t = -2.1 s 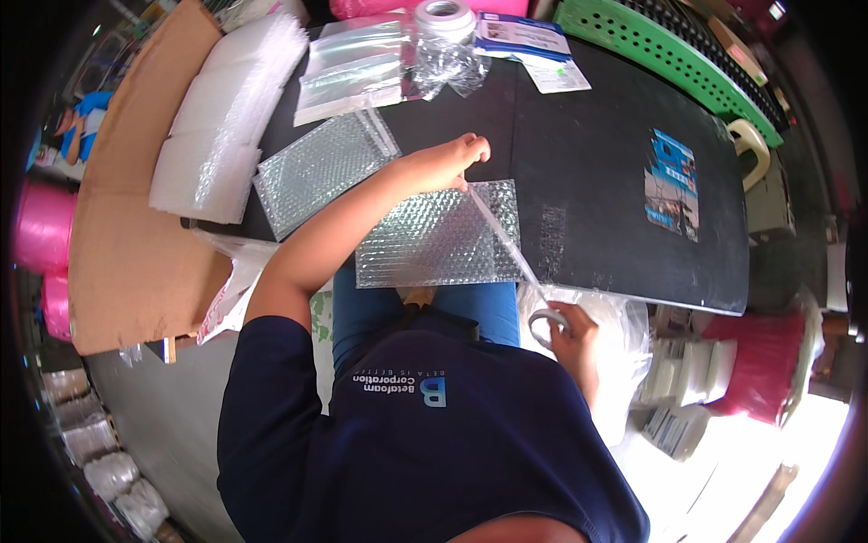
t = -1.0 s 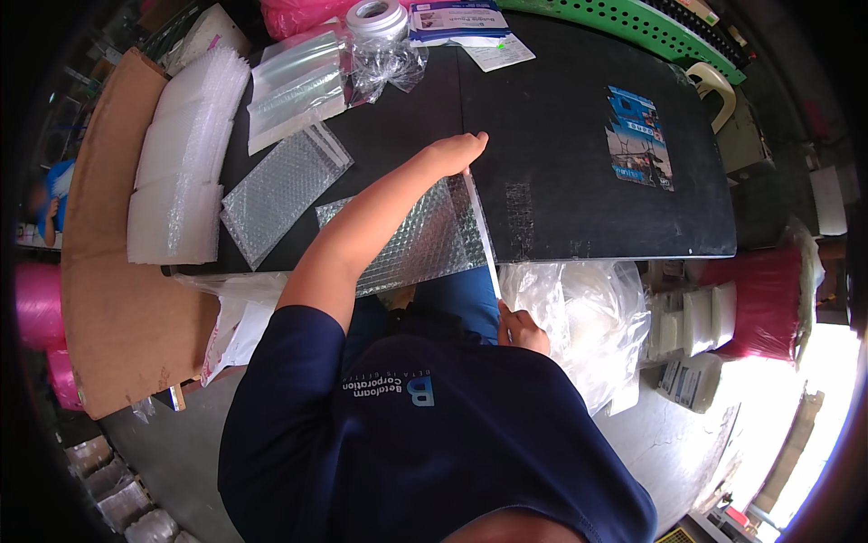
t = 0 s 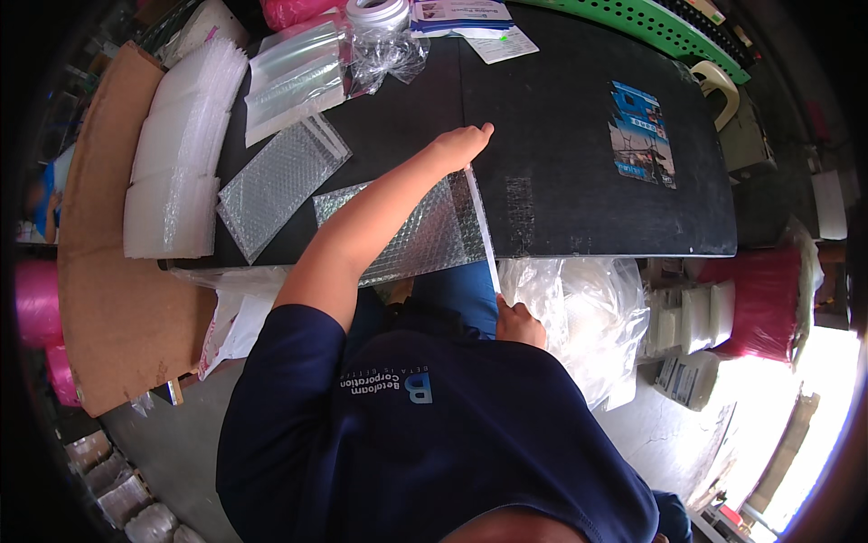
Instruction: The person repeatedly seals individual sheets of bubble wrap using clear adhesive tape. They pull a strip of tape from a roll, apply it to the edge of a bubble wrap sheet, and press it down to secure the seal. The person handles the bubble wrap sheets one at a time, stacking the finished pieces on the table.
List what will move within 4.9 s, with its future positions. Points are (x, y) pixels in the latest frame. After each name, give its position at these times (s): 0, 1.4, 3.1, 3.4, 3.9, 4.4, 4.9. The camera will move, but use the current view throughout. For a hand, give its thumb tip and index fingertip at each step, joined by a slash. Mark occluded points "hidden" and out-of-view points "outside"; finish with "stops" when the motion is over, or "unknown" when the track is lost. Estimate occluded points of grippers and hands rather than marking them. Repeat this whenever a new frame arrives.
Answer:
white tape roll: (510, 326) (556, 208) (555, 200) (555, 200) (563, 180) stops
clear bubble wrap pouch: (411, 233) (391, 221) (280, 173) stops
left hand: (484, 141)/(477, 139) (474, 189)/(461, 183) (491, 236)/(494, 227) (533, 242)/(554, 219) (563, 204)/(555, 193) (555, 204)/(550, 193) (556, 204)/(551, 194)
right hand: (505, 317)/(499, 297) (546, 191)/(541, 187) (516, 170)/(507, 148) (504, 173)/(511, 150) (436, 214)/(448, 171) (553, 321)/(546, 346) (541, 310)/(531, 314)

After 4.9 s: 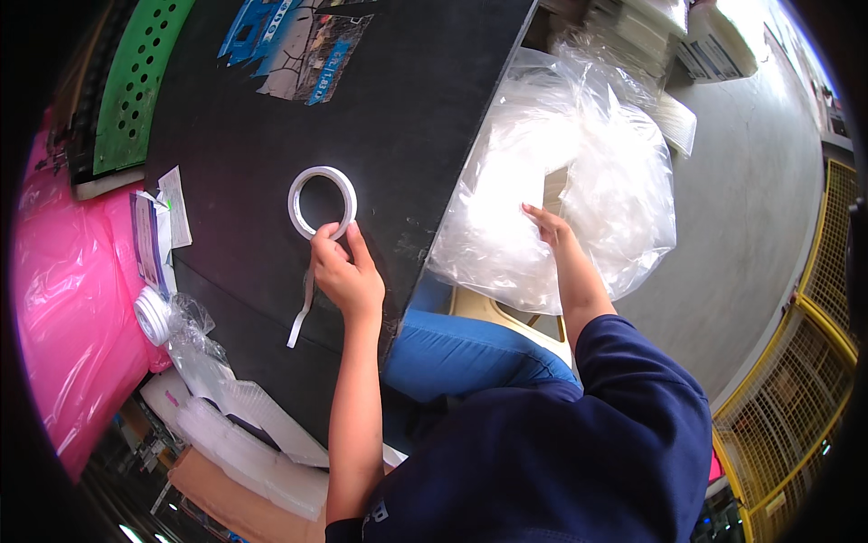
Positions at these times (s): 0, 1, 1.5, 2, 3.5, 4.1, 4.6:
white tape roll: (321, 204) (321, 205) (323, 202) (321, 207) (321, 207) (348, 141) (336, 153)
stack of bubble wrap sheets: hidden hidden (644, 151) (776, 90) (263, 386) (305, 352) (315, 388)
left hand: (352, 225)/(337, 228) (352, 230)/(336, 231) (354, 226)/(339, 226) (435, 265)/(427, 217) (316, 426)/(282, 417) (307, 409)/(275, 380) (338, 373)/(288, 352)
right hand: (523, 204)/(526, 204) (566, 205)/(595, 183) (633, 197)/(637, 191) (782, 287)/(800, 265) (303, 397)/(246, 362) (335, 151)/(304, 125) (329, 126)/(300, 127)

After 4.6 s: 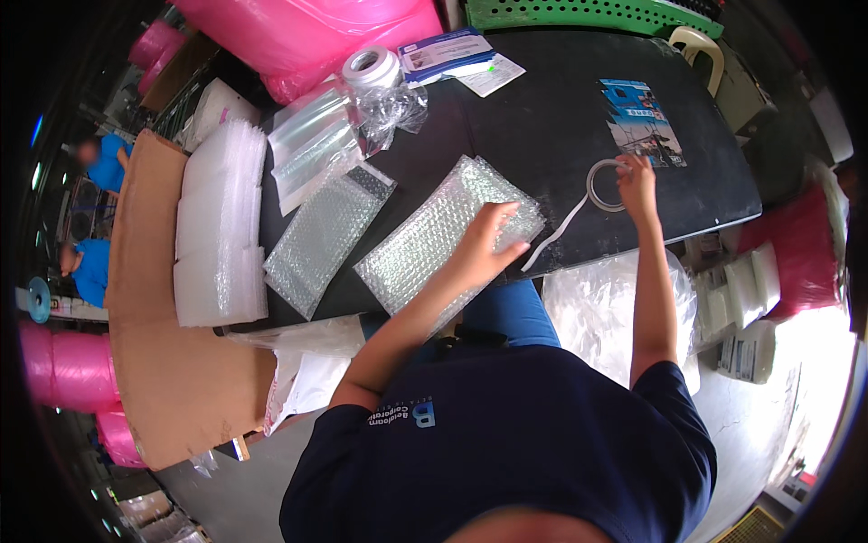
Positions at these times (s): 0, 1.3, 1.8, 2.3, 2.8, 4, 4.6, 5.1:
white tape roll: (609, 185) (600, 290) (594, 299) (594, 297) (595, 297) (584, 215) (584, 215) (591, 215)
clear bubble wrap pouch: (445, 242) (463, 248) (462, 248) (462, 248) (470, 249) (432, 239) (437, 236) (450, 241)
left hand: (524, 245)/(511, 202) (465, 166)/(466, 145) (467, 166)/(458, 124) (467, 168)/(460, 127) (485, 184)/(475, 162) (511, 206)/(492, 186) (533, 203)/(507, 182) (584, 223)/(578, 215)
right hand: (626, 175)/(619, 159) (586, 284)/(581, 267) (581, 292)/(576, 277) (581, 289)/(576, 275) (580, 288)/(576, 272) (521, 213)/(524, 213) (549, 165)/(534, 170) (558, 196)/(546, 182)

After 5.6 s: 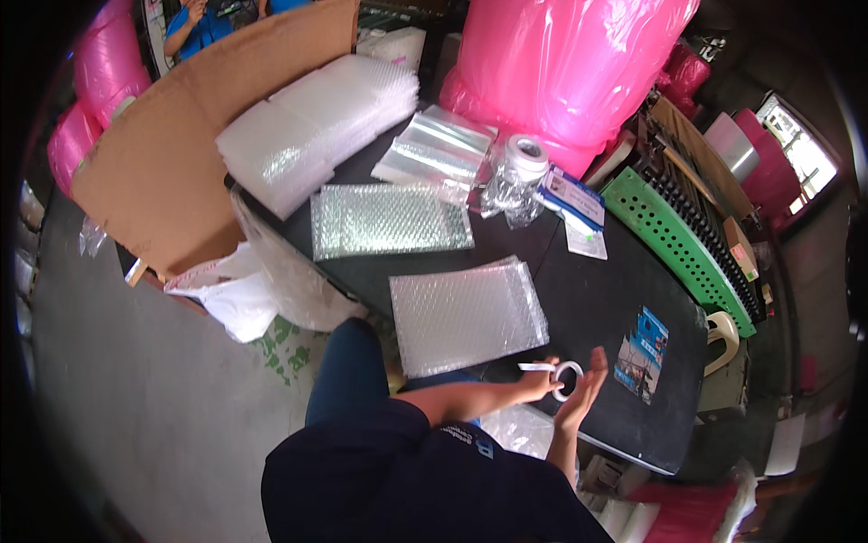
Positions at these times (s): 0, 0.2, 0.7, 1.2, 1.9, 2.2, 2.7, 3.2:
white tape roll: (567, 380) (565, 383) (577, 384) (576, 384) (576, 384) (576, 384) (576, 384) (594, 386)
small pile of taped bubble pouches: hidden hidden hidden hidden (394, 220) (385, 215) (354, 204) (350, 205)
clear bubble wrap pouch: (467, 316) (467, 316) (474, 315) (440, 249) (403, 219) (389, 218) (354, 205) (350, 205)
left hand: (561, 383)/(558, 362) (533, 406)/(534, 378) (440, 324)/(401, 282) (386, 238)/(386, 233) (363, 235)/(343, 220) (348, 259)/(337, 231) (334, 239)/(313, 242) (227, 288)/(206, 287)
right hand: (580, 375)/(595, 352) (578, 389)/(591, 377) (584, 373)/(598, 365) (498, 254)/(506, 244) (451, 221)/(470, 227) (450, 219)/(463, 194) (584, 327)/(600, 307) (611, 388)/(617, 379)

